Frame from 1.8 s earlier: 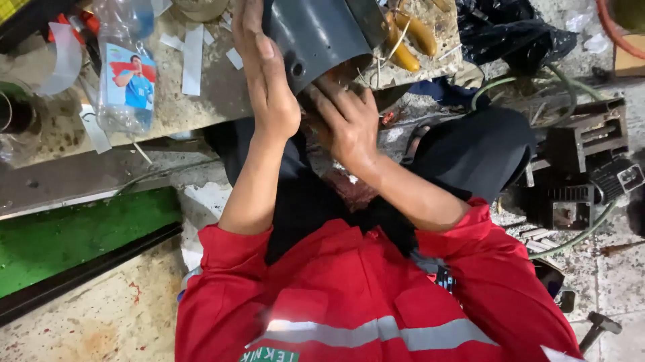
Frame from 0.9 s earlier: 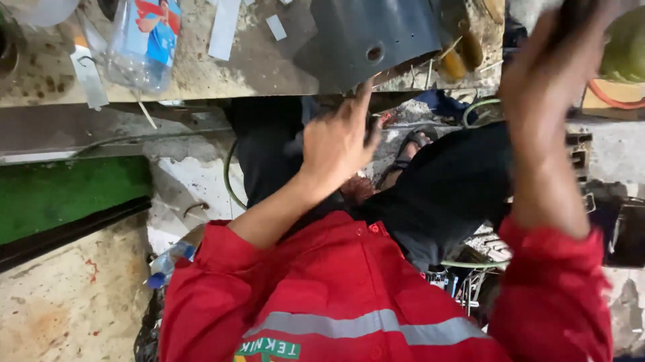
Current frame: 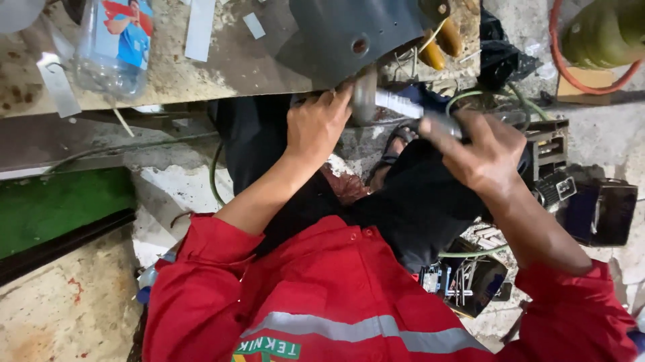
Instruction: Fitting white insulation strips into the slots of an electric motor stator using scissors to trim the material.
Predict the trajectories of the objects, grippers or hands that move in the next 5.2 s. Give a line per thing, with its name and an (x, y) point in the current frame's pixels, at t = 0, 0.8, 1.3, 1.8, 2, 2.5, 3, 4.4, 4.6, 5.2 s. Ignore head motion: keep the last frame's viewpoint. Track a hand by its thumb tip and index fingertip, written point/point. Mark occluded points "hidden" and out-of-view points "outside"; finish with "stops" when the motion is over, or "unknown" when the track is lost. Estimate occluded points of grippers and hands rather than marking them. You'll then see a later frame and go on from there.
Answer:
mallet with yellow tip and black grip: (418, 113) (424, 79) (390, 127) (375, 125) (375, 121) (391, 135) (387, 136) (401, 101) (399, 101) (574, 8)
left hand: (347, 99)/(352, 73) (342, 96)/(356, 75) (360, 99)/outside (345, 92)/outside (346, 91)/outside (344, 86)/outside (362, 87)/outside (350, 50)/(352, 16) (353, 61)/(352, 16) (360, 69)/(352, 52)
right hand: (462, 112)/(428, 107) (455, 111)/(434, 101) (399, 154)/(406, 120) (380, 150)/(384, 122) (380, 149)/(388, 119) (381, 164)/(397, 142) (378, 158)/(385, 141) (419, 121)/(410, 103) (412, 125)/(407, 103) (550, 50)/(592, 15)

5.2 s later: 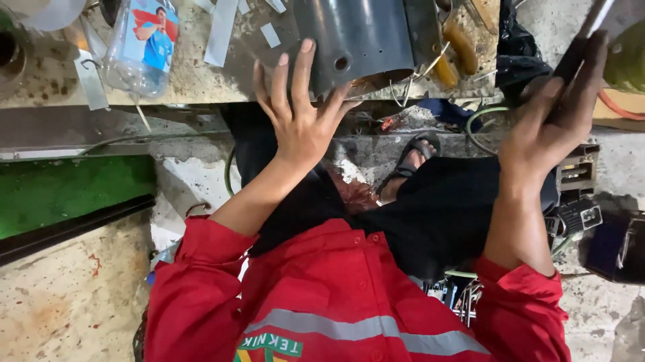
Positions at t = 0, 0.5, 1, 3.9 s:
dark grey cylindrical motor stator: (361, 38) (358, 34) (359, 41) (365, 52)
mallet with yellow tip and black grip: (582, 40) (541, 42) (402, 146) (404, 159)
left hand: (364, 85)/(353, 69) (367, 109)/(348, 78) (358, 79)/(338, 67) (329, 45)/outside
right hand: (558, 81)/(600, 50) (504, 102)/(537, 76) (409, 165)/(410, 141) (399, 174)/(413, 155)

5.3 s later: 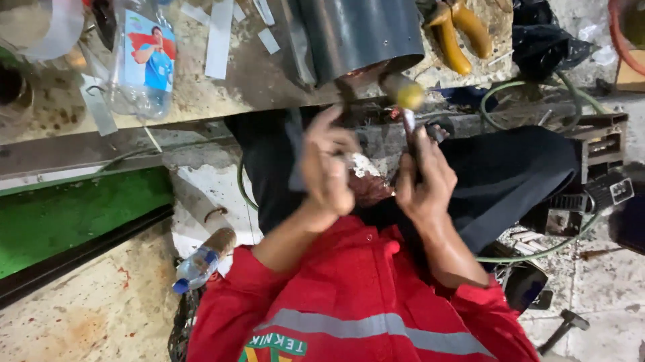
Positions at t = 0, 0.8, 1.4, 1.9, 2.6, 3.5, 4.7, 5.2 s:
dark grey cylindrical motor stator: (361, 32) (361, 32) (364, 29) (385, 26) (387, 23) (381, 26) (357, 29) (361, 41)
mallet with yellow tip and black grip: (412, 136) (375, 120) (406, 108) (427, 133) (432, 93) (423, 105) (504, 16) (504, 16)
left hand: (341, 147)/(326, 97) (331, 138)/(360, 117) (354, 67)/(296, 11) (366, 59)/outside (373, 72)/outside (369, 72)/outside (350, 101)/(296, 2) (353, 106)/(319, 22)
right hand: (406, 158)/(420, 132) (372, 146)/(383, 120) (412, 146)/(420, 121) (426, 145)/(427, 134) (448, 124)/(438, 102) (428, 132)/(433, 102) (362, 85)/(371, 68) (354, 81)/(375, 77)

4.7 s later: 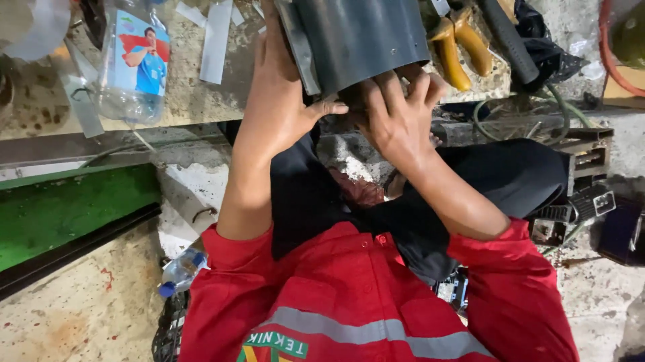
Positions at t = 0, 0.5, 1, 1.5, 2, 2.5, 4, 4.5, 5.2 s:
dark grey cylindrical motor stator: (358, 38) (361, 50) (366, 50) (364, 46) (363, 46) (372, 52) (378, 56) (376, 56) (381, 59)
left hand: (347, 109)/(296, 8) (350, 114)/(319, 30) (358, 116)/(311, 28) (334, 109)/(298, 32) (333, 109)/(298, 32) (349, 119)/(283, 98) (329, 81)/(272, 22) (329, 82)/(293, 23) (362, 81)/(332, 30)
right hand: (360, 95)/(370, 79) (353, 91)/(374, 88) (363, 104)/(369, 94) (350, 95)/(368, 97) (359, 98)/(361, 87) (399, 106)/(405, 110) (354, 127)/(380, 73) (355, 143)/(366, 77) (394, 127)/(398, 110)

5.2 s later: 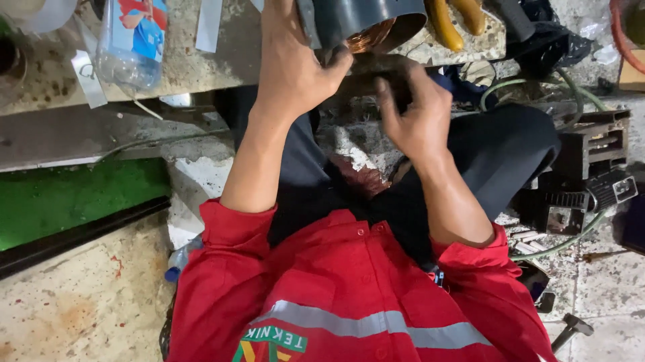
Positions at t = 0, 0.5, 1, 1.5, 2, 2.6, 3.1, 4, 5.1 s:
dark grey cylindrical motor stator: (365, 18) (368, 8) (363, 11) (359, 10) (360, 12) (352, 13) stops
left hand: (348, 42)/outside (349, 54)/outside (356, 52)/outside (344, 51)/outside (341, 53)/outside (374, 59)/(371, 39) (372, 51)/(371, 39) (339, 100)/(329, 81) (278, 24)/(273, 2)
right hand: (379, 82)/(382, 64) (386, 70)/(389, 65) (392, 34)/(380, 31) (388, 45)/(373, 43) (408, 36)/(391, 46) (405, 47)/(411, 46) (384, 47)/(381, 58) (389, 27)/outside outside

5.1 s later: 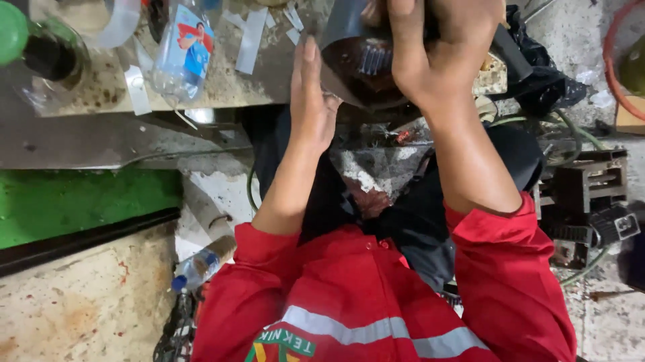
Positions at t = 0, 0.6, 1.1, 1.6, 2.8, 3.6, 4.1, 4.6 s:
dark grey cylindrical motor stator: (375, 48) (369, 43) (368, 20) (359, 34) (375, 49) (382, 42) (376, 49) (376, 49)
left hand: (314, 55)/(307, 38) (309, 80)/(315, 114) (358, 89)/(355, 74) (357, 86)/(299, 33) (386, 83)/(361, 30) (391, 56)/(388, 26) (262, 50)/(254, 23) (214, 59)/(209, 33)
right hand: (409, 4)/(380, 25) (406, 81)/(418, 50) (403, 44)/outside (416, 48)/(418, 4) (462, 36)/outside (404, 61)/(416, 25) (518, 34)/(512, 12) (483, 32)/(484, 11)

